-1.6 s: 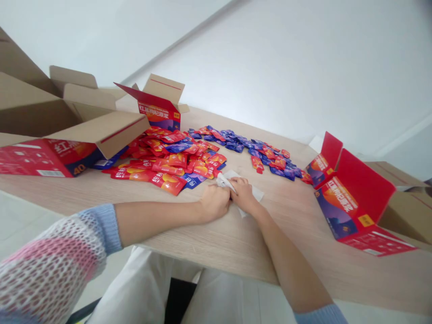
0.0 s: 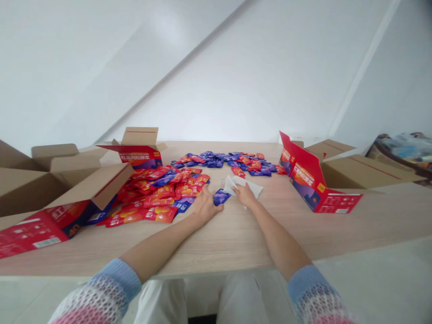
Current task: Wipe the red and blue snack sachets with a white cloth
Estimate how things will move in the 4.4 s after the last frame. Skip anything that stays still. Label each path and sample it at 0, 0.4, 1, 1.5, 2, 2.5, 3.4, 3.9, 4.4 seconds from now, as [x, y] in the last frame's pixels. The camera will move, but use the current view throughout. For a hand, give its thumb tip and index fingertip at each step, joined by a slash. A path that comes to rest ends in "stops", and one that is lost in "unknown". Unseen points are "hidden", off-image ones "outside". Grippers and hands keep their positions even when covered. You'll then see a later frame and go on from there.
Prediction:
white cloth: [242, 186] [226, 192] [243, 186] [223, 190] [238, 184] [224, 188] [219, 189] [231, 188] [231, 185]
right hand: [232, 187]/[231, 185] [217, 199]/[214, 192] [232, 188]/[232, 183] [218, 198]/[216, 191] [232, 188]/[231, 182] [218, 203]/[213, 193] [223, 194]/[219, 184] [222, 198]/[220, 190] [224, 193]/[220, 187]

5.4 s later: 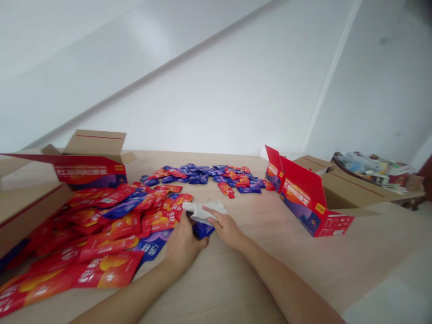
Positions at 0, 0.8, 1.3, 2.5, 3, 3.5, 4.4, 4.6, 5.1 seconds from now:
white cloth: [205, 212] [219, 207] [204, 216] [222, 209] [206, 217] [220, 205] [217, 209] stops
blue snack sachet: [203, 229] [207, 227] hidden [211, 223] hidden hidden [213, 232] [195, 198] [172, 204]
right hand: [209, 219]/[203, 209] [215, 216]/[211, 211] [202, 228]/[196, 225] [231, 199]/[233, 212] [204, 224]/[201, 212] [217, 222]/[211, 213] [221, 213]/[220, 213] stops

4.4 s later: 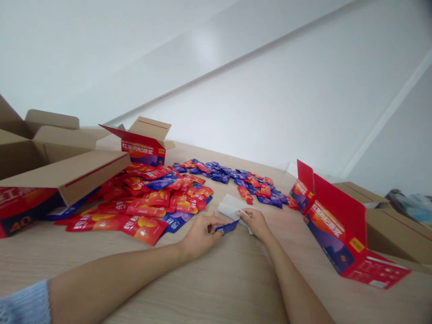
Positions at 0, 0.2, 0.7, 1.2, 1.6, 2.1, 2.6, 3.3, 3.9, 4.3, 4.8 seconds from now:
white cloth: [234, 208] [233, 205] [234, 208] [228, 211] [235, 211] [251, 210] [244, 230] [237, 254] [250, 204] [223, 217] [221, 218]
blue snack sachet: [227, 227] [217, 191] [195, 191] [191, 192] stops
red snack sachet: [245, 194] [245, 194] [245, 194] [245, 194] [245, 194] [244, 193] [230, 206] [225, 227] [227, 232] [218, 242] [216, 243]
left hand: [221, 231]/[229, 223] [206, 206]/[216, 201] [193, 191]/[188, 194] [217, 226]/[212, 232] [215, 227]/[209, 233] [210, 222]/[205, 228] [211, 219]/[212, 220] [220, 229]/[217, 224] [225, 233]/[222, 218] [216, 243]/[217, 224] [212, 250]/[223, 213]
right hand: [237, 212]/[236, 213] [238, 212]/[236, 213] [237, 213]/[236, 213] [222, 219]/[224, 215] [233, 210]/[240, 207] [244, 198]/[249, 196] [235, 220]/[238, 215] [232, 252]/[236, 238] [267, 187]/[261, 197] [220, 234]/[222, 233] [219, 234]/[220, 234]

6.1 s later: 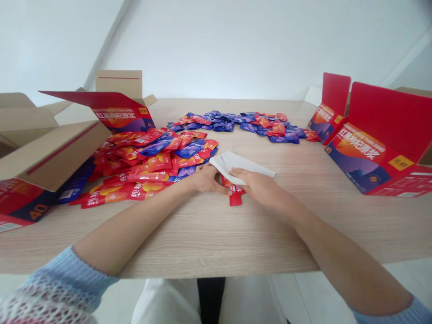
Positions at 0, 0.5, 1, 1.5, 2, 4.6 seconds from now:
white cloth: [238, 167] [247, 156] [230, 164] [243, 156] [225, 166] [234, 161]
red snack sachet: [234, 191] [229, 184] [229, 191] [231, 182] [229, 191] [235, 187]
right hand: [243, 184]/[229, 172] [253, 167]/[245, 153] [232, 183]/[223, 171] [244, 169]/[237, 158] [234, 185]/[217, 175] [240, 177]/[223, 171]

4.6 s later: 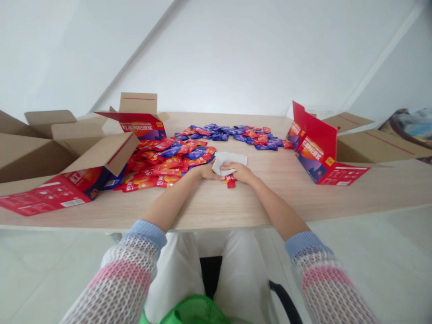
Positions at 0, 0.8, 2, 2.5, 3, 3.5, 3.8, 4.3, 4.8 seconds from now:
white cloth: [228, 162] [232, 161] [240, 158] [233, 168] [234, 168] [233, 166] [229, 167] [229, 172] [266, 149]
red snack sachet: [229, 180] hidden [229, 174] [230, 183] [231, 182] [232, 180] [234, 182] [243, 184] [244, 176]
right hand: [233, 174]/[221, 170] [234, 170]/[228, 164] [252, 151]/[250, 146] [222, 175]/[222, 169] [227, 175]/[223, 166] [226, 176]/[222, 165] [225, 178]/[225, 172] [225, 171]/[231, 171] [270, 146]/[273, 150]

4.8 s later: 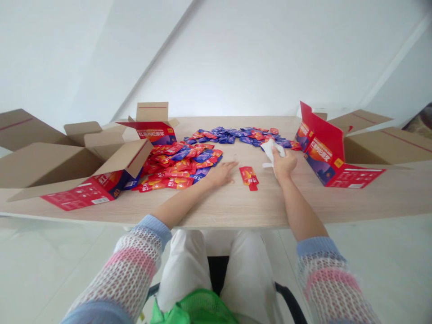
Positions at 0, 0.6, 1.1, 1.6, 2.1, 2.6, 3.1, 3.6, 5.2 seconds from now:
white cloth: [271, 151] [261, 160] [260, 162] [260, 162] [259, 162] [247, 161] [241, 160] [255, 155] [235, 163]
red snack sachet: [249, 177] [245, 174] [225, 154] [178, 146] hidden hidden hidden hidden hidden
blue snack sachet: hidden hidden hidden hidden hidden hidden [244, 139] [247, 164] [231, 174]
left hand: [233, 181]/[239, 164] [238, 179]/[238, 182] [221, 159]/[222, 159] [177, 152]/[176, 154] [192, 138]/[188, 138] [237, 142]/[238, 141] [250, 143]/[249, 138] [248, 169]/[245, 161] [231, 179]/[225, 161]
right hand: [275, 148]/[278, 152] [261, 156]/[266, 160] [259, 158]/[263, 161] [259, 158]/[263, 163] [257, 157]/[261, 161] [245, 158]/[249, 162] [238, 160]/[243, 165] [257, 153]/[260, 157] [240, 167]/[236, 163]

